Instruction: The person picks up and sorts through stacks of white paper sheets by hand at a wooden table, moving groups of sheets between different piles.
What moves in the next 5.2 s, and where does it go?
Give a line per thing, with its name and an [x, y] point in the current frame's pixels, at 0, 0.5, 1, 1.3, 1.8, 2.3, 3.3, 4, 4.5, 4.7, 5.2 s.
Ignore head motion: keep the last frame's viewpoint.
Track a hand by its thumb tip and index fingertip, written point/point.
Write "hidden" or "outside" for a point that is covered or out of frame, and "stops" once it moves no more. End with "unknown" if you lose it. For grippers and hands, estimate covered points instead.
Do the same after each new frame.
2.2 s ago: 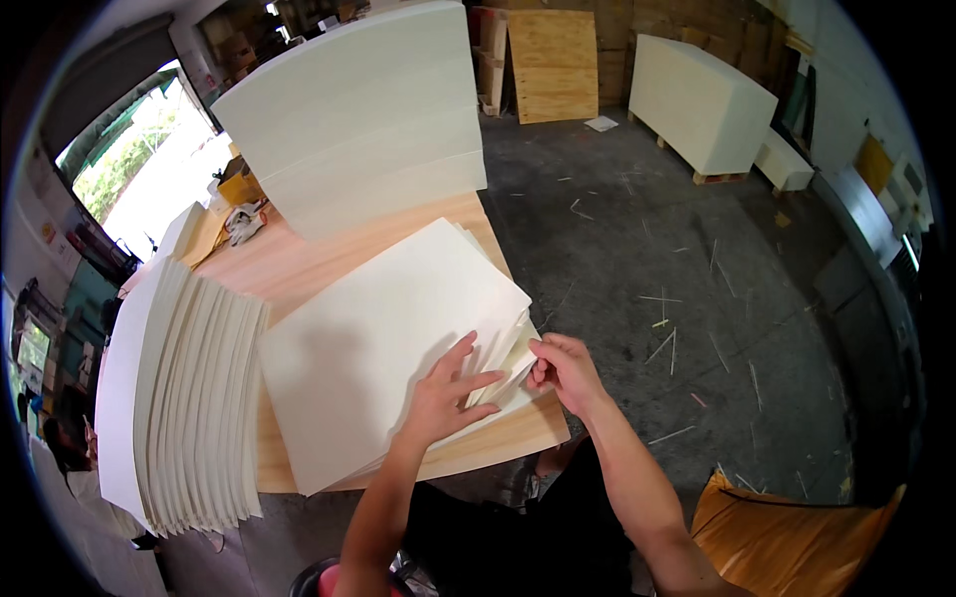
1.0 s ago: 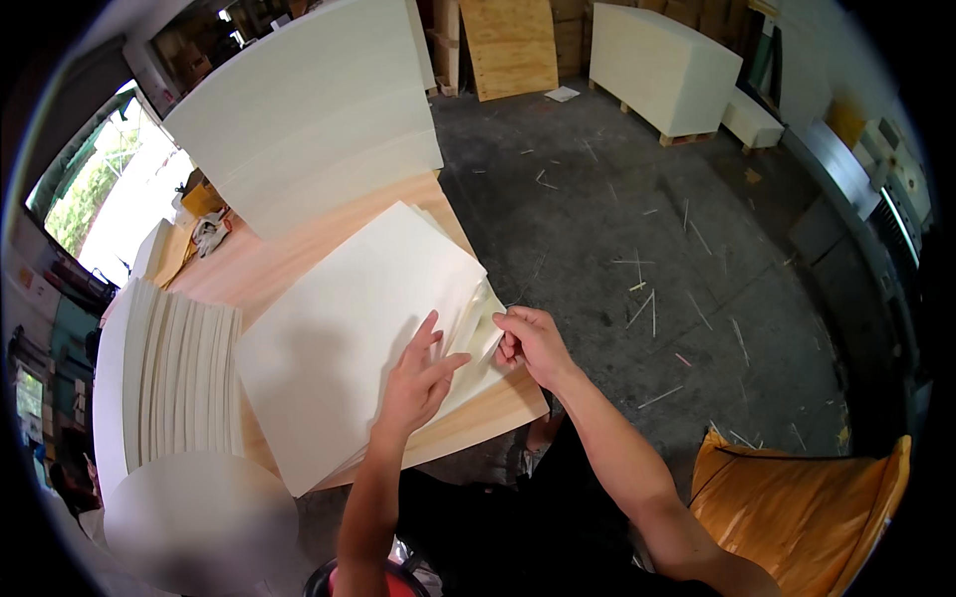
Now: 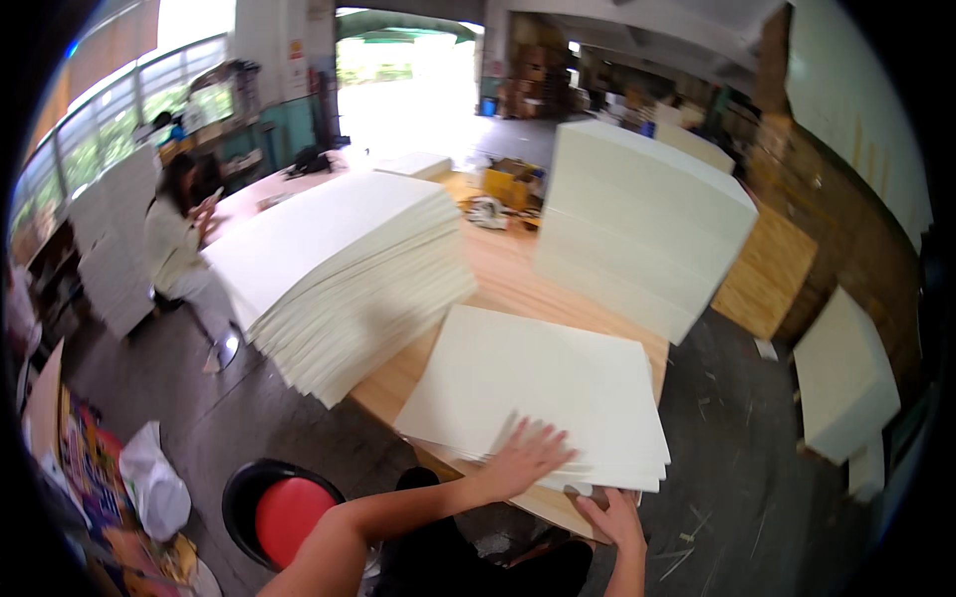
bundle of white paper sheets: [538, 394] [532, 394] [458, 390] [467, 382] [453, 374] [464, 376] [420, 256] [293, 224] [309, 213] stops
bundle of white paper sheets: hidden hidden hidden hidden hidden hidden [504, 405] [504, 405] [504, 405] [531, 399] [558, 410]
left hand: [540, 463]/[572, 447] [481, 467]/[477, 456] [437, 478]/[421, 461] [437, 452]/[462, 458] [448, 449]/[435, 469] [452, 424]/[461, 430] [341, 384]/[330, 332] [227, 278]/[238, 274] [207, 334]/[215, 327] [350, 409]/[341, 397] [405, 415]/[400, 395]
right hand: [581, 500]/[599, 475] [587, 486]/[616, 462] [521, 467]/[530, 430] [507, 450]/[516, 416] [489, 426]/[498, 403] [495, 422]/[498, 409] [553, 334]/[537, 319] [342, 221]/[345, 224] [573, 429]/[578, 422] [639, 492]/[641, 493] [624, 503]/[620, 518]

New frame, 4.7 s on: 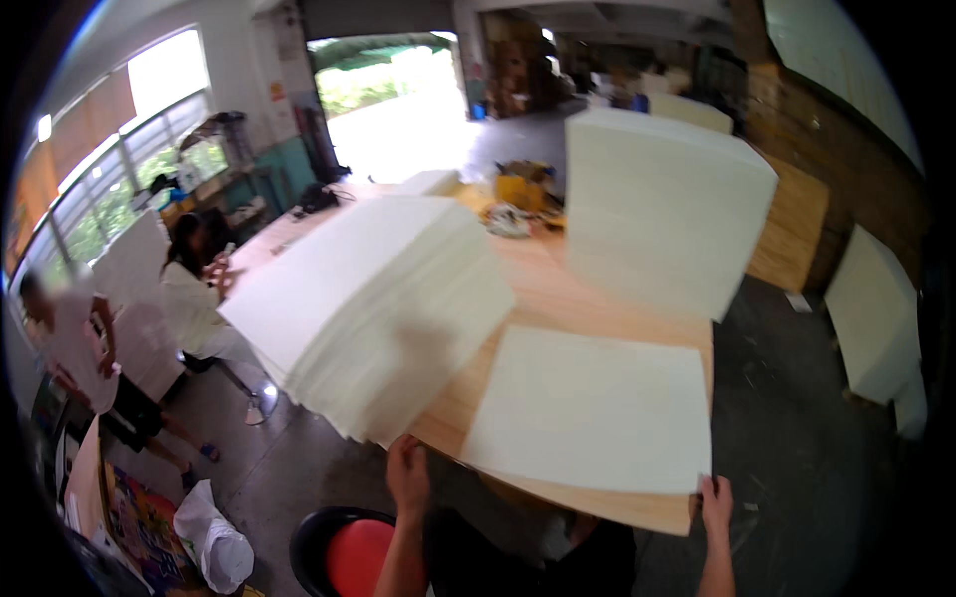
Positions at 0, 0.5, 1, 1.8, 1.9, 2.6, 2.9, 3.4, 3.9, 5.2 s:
bundle of white paper sheets: [597, 410] [628, 419] [648, 414] [654, 412] [651, 412] [658, 412] [661, 412] [666, 412] [662, 423] [672, 412]
left hand: [417, 448]/[406, 437] [474, 445]/[466, 427] [634, 473]/[647, 470] [644, 480]/[652, 451] [641, 481]/[653, 456] [642, 482]/[657, 460] [639, 488]/[654, 465] stops
right hand: [707, 480]/[708, 480] [694, 493]/[692, 508] [714, 479]/[702, 497] [709, 451]/[702, 477] [703, 448]/[697, 473] [705, 445]/[697, 469] [709, 446]/[701, 469] [708, 447]/[700, 468] [646, 509]/[650, 493] [711, 455]/[701, 471]

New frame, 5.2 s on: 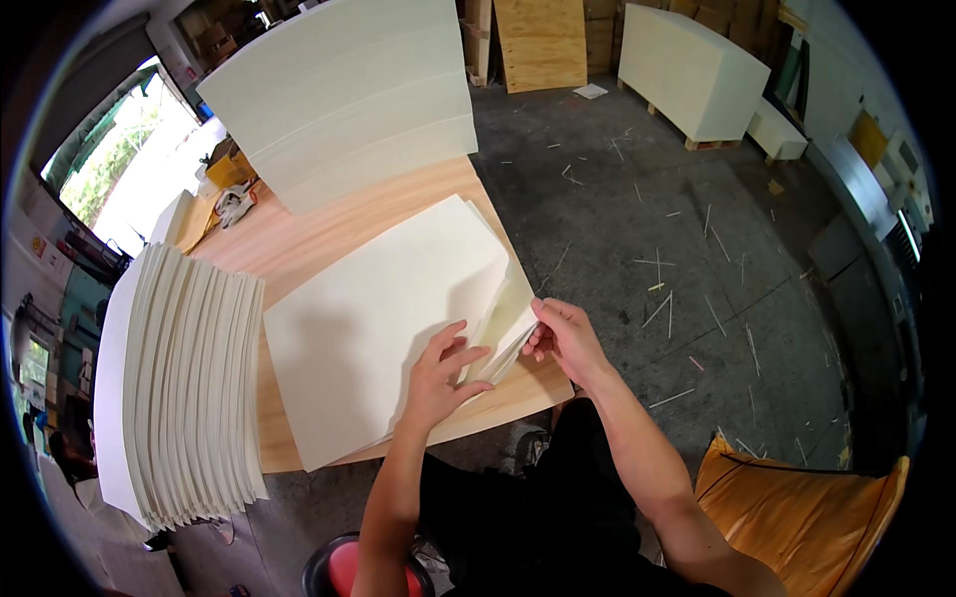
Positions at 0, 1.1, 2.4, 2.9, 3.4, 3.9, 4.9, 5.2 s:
bundle of white paper sheets: [388, 325] [387, 322] [384, 326] [422, 351] [382, 357] [96, 378] [114, 395] [114, 395]
left hand: [489, 383]/[487, 350] [482, 374]/[489, 349] [494, 385]/[495, 363] [354, 457]/[336, 459] [344, 487]/[326, 456] [113, 508]/[112, 494] [316, 593]/[318, 590] [541, 560]/[543, 575]
right hand: [535, 303]/[536, 326] [523, 309]/[531, 333] [496, 334]/[477, 333] [567, 325]/[558, 318] [582, 287]/[573, 279] [142, 218]/[142, 223] [328, 275]/[334, 272] [520, 389]/[493, 354]

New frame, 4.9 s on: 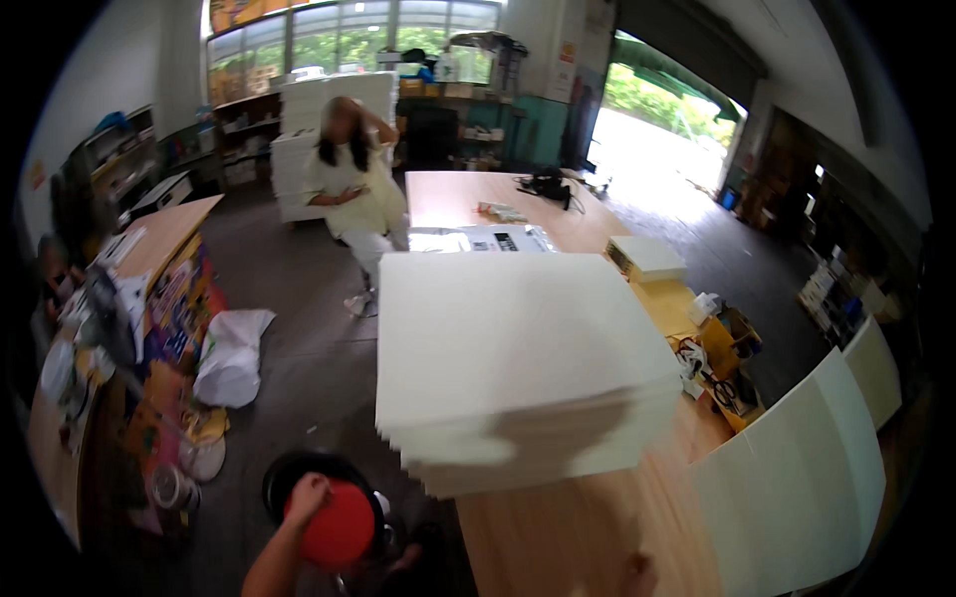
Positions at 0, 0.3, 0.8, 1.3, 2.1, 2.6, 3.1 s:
left hand: [324, 486]/[326, 483] outside outside outside outside [690, 572]/[670, 568] outside
right hand: [641, 547]/[642, 541] outside outside outside outside outside [771, 545]/[767, 548]

